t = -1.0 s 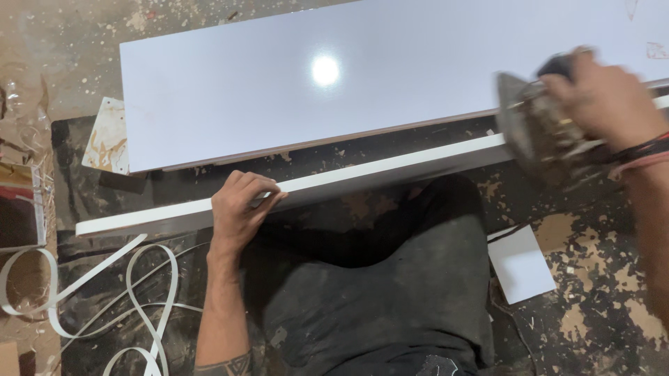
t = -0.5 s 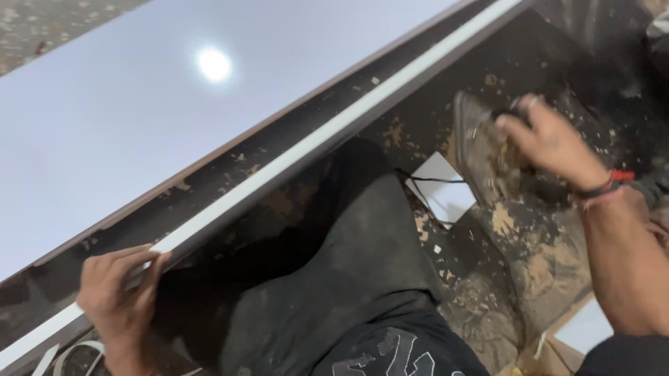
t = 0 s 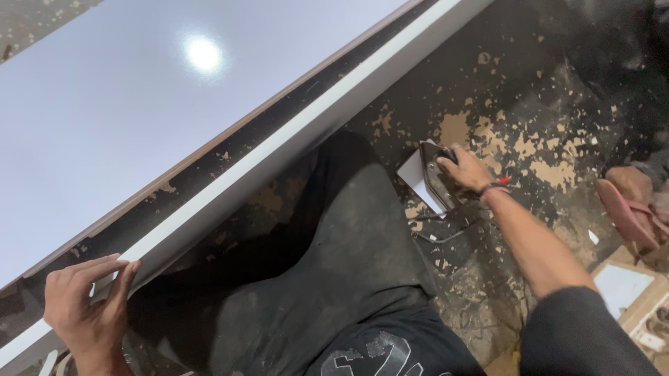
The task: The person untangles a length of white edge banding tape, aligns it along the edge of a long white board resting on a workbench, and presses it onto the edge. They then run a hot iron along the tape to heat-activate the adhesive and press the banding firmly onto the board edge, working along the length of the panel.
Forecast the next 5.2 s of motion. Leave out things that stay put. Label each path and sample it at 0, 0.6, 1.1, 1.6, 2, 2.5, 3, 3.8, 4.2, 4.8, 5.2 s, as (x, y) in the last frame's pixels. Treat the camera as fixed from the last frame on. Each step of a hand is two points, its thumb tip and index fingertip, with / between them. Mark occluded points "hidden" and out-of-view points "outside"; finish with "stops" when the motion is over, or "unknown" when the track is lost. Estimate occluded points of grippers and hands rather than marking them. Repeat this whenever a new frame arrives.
old metal clothes iron with black handle: (443, 178) (433, 162) stops
long board with white edge banding: (287, 141) (313, 143) (304, 150) (298, 154) (303, 157) (312, 145) (309, 148) (305, 156) (320, 136) (304, 139) (308, 142)
small white pressing block: hidden outside (244, 136) (243, 134) (241, 131) (240, 129) outside (389, 16) (249, 117) (212, 142) (346, 40)
left hand: (133, 266)/(120, 272) (160, 267)/(144, 267) (198, 240)/(183, 242) (204, 234)/(191, 236) (207, 238)/(193, 242) (189, 248)/(172, 250) (184, 248)/(169, 252) (208, 242)/(189, 249) (219, 229)/(202, 237) (217, 220)/(196, 227) (175, 255)/(148, 238)
right hand: (436, 157)/(446, 150) outside (228, 183)/(212, 154) (356, 47)/(358, 51) (398, 21)/(392, 28) (227, 181)/(216, 152) (411, 12)/outside (351, 41)/(349, 25) (231, 169)/(229, 146) (207, 181)/(199, 161) (312, 75)/(314, 68)

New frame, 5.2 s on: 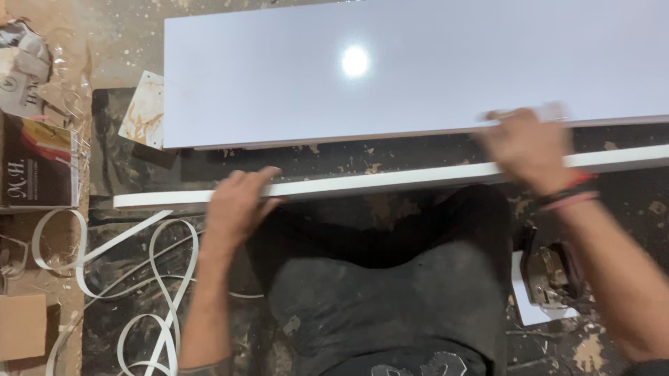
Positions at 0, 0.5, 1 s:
old metal clothes iron with black handle: (550, 272) (550, 272) (534, 273)
long board with white edge banding: (439, 180) (455, 178) (502, 172)
left hand: (279, 199)/(273, 174) (261, 201)/(254, 189) (404, 187)/(395, 166)
right hand: (478, 128)/(481, 122) (616, 186)/(628, 179) (548, 240)/(564, 238)

